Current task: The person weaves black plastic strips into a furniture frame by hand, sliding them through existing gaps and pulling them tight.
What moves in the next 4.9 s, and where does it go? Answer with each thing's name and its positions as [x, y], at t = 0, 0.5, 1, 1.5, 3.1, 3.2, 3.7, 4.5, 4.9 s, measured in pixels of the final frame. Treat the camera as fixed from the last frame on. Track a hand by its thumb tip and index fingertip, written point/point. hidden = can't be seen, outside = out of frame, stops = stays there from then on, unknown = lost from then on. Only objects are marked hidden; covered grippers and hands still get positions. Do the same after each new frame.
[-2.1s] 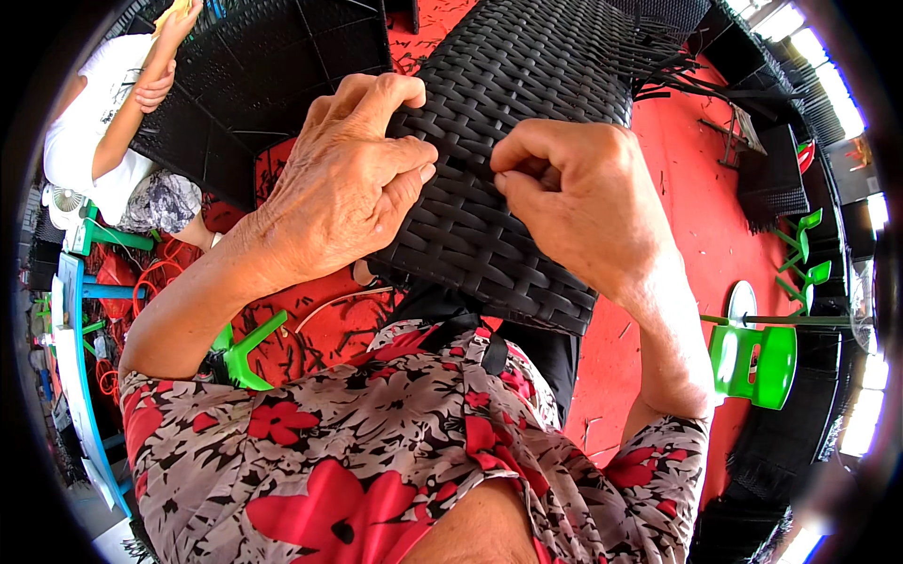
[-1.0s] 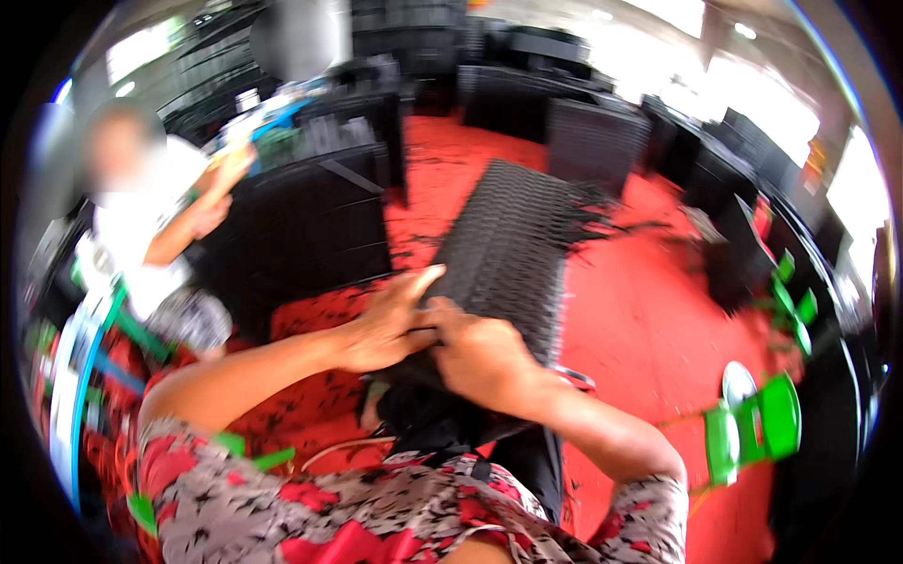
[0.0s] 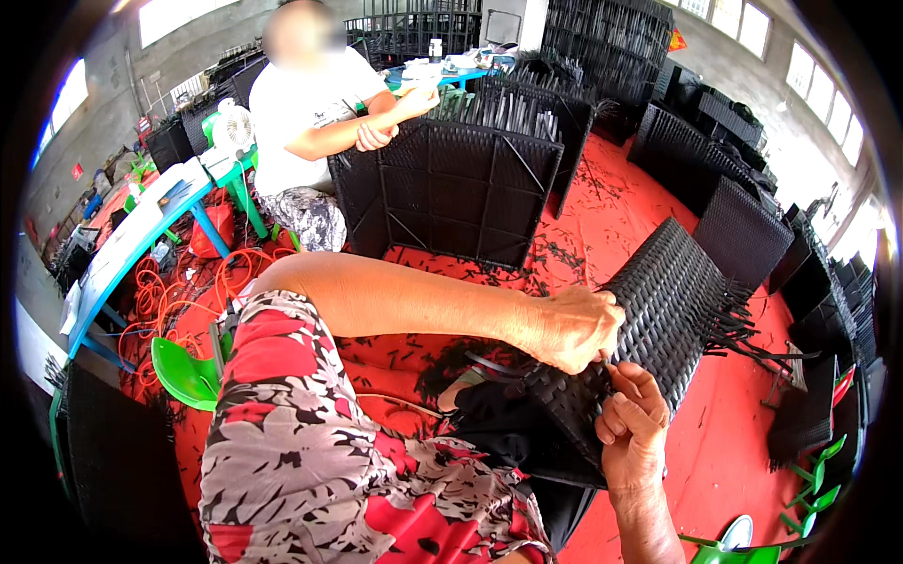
black woven rattan furniture frame: [649, 321] [659, 327] [663, 328] [670, 330] [697, 373] [696, 372] [686, 362] [655, 366] [665, 359]
black plastic weaving strip: [604, 364] [617, 383] [616, 385] [623, 403] hidden hidden hidden [618, 377] [627, 376]
left hand: [590, 355]/[580, 353] [596, 365]/[598, 370] [597, 359]/[597, 354] [613, 374]/[612, 369] [650, 393]/[644, 380] [649, 392]/[643, 379] [626, 358]/[622, 350] [595, 342]/[603, 349] [604, 354]/[621, 360]
right hand: [618, 398]/[625, 368] [624, 413]/[626, 387] [614, 415]/[618, 392] [620, 419]/[625, 396] [625, 346]/[628, 350] [622, 346]/[626, 350] [607, 336]/[617, 331] [640, 417]/[641, 378] [649, 409]/[651, 371]

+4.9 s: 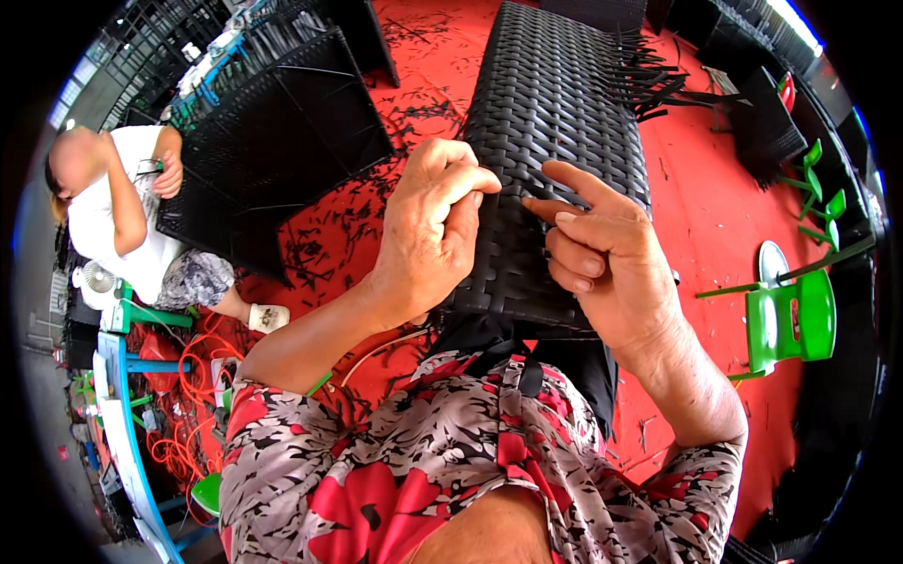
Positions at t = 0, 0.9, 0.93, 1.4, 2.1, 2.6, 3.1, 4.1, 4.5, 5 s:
black woven rattan furniture frame: [547, 148] [538, 120] [539, 121] [544, 122] [554, 122] [547, 121] [544, 114] [529, 124] [539, 116] [529, 114]
black plastic weaving strip: [514, 197] [561, 188] [562, 189] [569, 189] [579, 190] [576, 194] [579, 187] [521, 194] [541, 190] [553, 192]
left hand: [468, 193]/[490, 186] [505, 226]/[490, 216] [505, 229]/[490, 218] [501, 221]/[490, 204] [515, 218]/[502, 199] [513, 214]/[511, 191] [512, 205]/[519, 184] [498, 206]/[500, 190] [517, 205]/[513, 198] [526, 206]/[518, 198]
right hand: [568, 221]/[544, 171] [582, 196]/[567, 164] [582, 197]/[566, 164] [595, 202]/[575, 169] [606, 208]/[586, 175] [589, 212]/[573, 178] [584, 197]/[565, 160] [583, 194]/[556, 158] [591, 191]/[558, 173] [584, 204]/[560, 172]

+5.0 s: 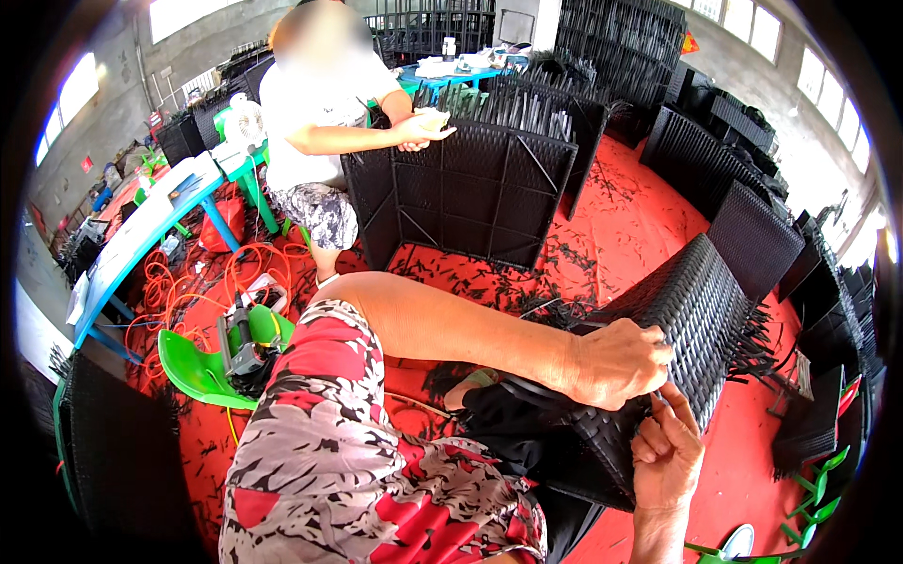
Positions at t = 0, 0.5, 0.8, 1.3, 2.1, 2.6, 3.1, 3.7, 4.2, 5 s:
black woven rattan furniture frame: [680, 336] [681, 364] [676, 377] [678, 376] [675, 351] [680, 346] [673, 350] [704, 367] [697, 378] [701, 376]
left hand: [635, 390]/[634, 381] [638, 359]/[644, 334] [623, 359]/[629, 350] [631, 379]/[639, 368] [635, 381]/[646, 380] [648, 400]/[657, 392] [664, 426]/[671, 413] [657, 445]/[657, 419] [621, 409]/[622, 383] [622, 339]/[649, 339]
right hand: [672, 411]/[669, 382] [668, 414]/[668, 388] [671, 419]/[668, 392] [670, 415]/[665, 387] [669, 405]/[668, 383] [666, 405]/[673, 399] [685, 425]/[691, 407] [679, 429]/[683, 415] [646, 402]/[640, 394] [635, 381]/[634, 367]

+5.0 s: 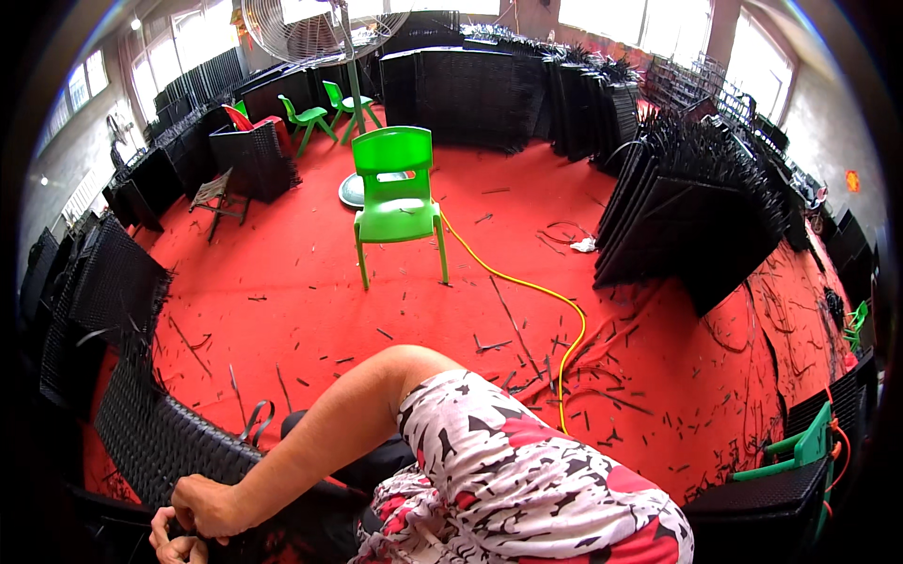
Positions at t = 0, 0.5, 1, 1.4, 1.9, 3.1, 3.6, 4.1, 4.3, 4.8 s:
black woven rattan furniture frame: [169, 444] [170, 492] [193, 540] [186, 531] [183, 518] stops
black plastic weaving strip: hidden hidden [177, 534] [177, 511] [205, 515] stops
left hand: [195, 539]/[178, 513] [195, 528]/[197, 523] [171, 538]/[178, 537] [212, 552]/[205, 543] [219, 548]/[211, 541] [228, 542]/[208, 532] [226, 544]/[202, 528] [225, 540]/[200, 527] [226, 536]/[199, 522] [225, 538]/[210, 532]
right hand: [208, 525]/[201, 530] [204, 520]/[201, 522] [174, 535]/[168, 533] [182, 510]/[165, 501] [206, 506]/[200, 505] [207, 498]/[207, 498] [206, 504]/[206, 500] [203, 507]/[202, 504] [201, 506]/[199, 505] [211, 507]/[205, 497]

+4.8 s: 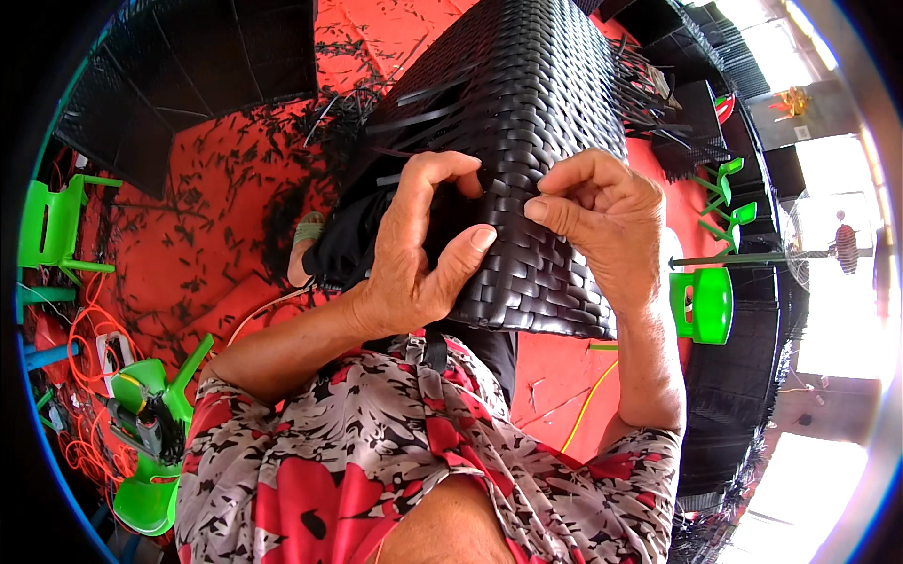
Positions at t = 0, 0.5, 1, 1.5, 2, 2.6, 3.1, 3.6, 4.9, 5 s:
black woven rattan furniture frame: [508, 141] [477, 197] [430, 153] [442, 149] [459, 149] [487, 159] [497, 164] [598, 113] [597, 138] [599, 134]
black plastic weaving strip: [514, 192] [483, 164] [546, 175] [529, 180] [525, 198] [533, 202] hidden hidden hidden hidden
left hand: [490, 223]/[481, 181] [495, 110]/[456, 124] [446, 218]/[444, 209] [496, 263]/[501, 212] [521, 271]/[518, 213] [504, 212]/[516, 192] [503, 217]/[517, 203] [419, 168]/[446, 170] [572, 229]/[582, 230] [574, 230]/[583, 232]
right hand: [528, 199]/[544, 194] [500, 165]/[500, 140] [593, 110]/[568, 102] [572, 183]/[560, 165] [503, 174]/[515, 159] [566, 184]/[591, 179] [524, 192]/[530, 174] [327, 121]/[329, 79] [395, 86]/[424, 58] [398, 93]/[427, 70]

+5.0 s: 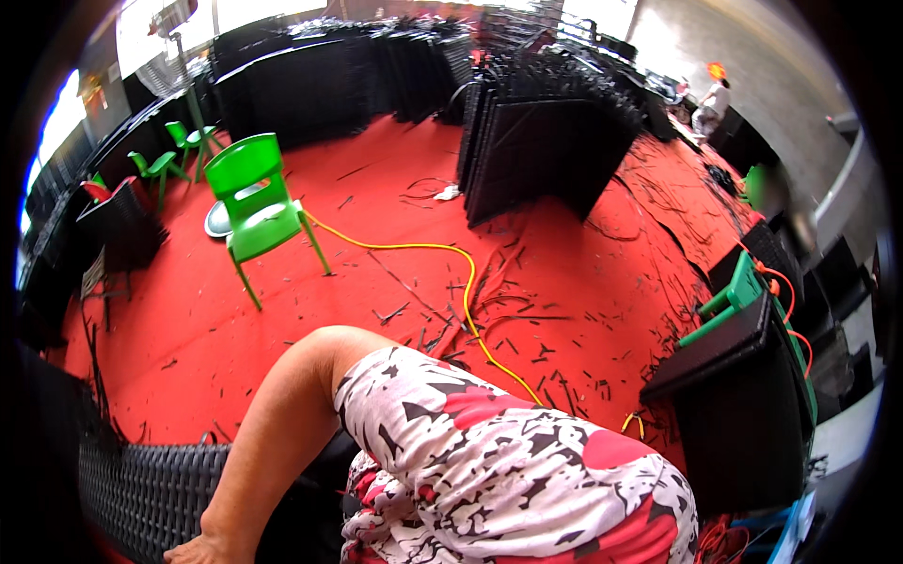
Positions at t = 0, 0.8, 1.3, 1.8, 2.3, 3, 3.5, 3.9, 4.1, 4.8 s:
black woven rattan furniture frame: [145, 493] [158, 486] [158, 486] [169, 492] [194, 528] [179, 524] [188, 539] outside outside outside
left hand: [208, 468]/[206, 447] [203, 454]/[204, 434] [198, 454]/[199, 434] [193, 540]/outside outside outside unknown
right hand: outside outside outside outside [235, 506]/[212, 495] [304, 547]/[222, 547] [290, 523]/[197, 477] outside outside outside

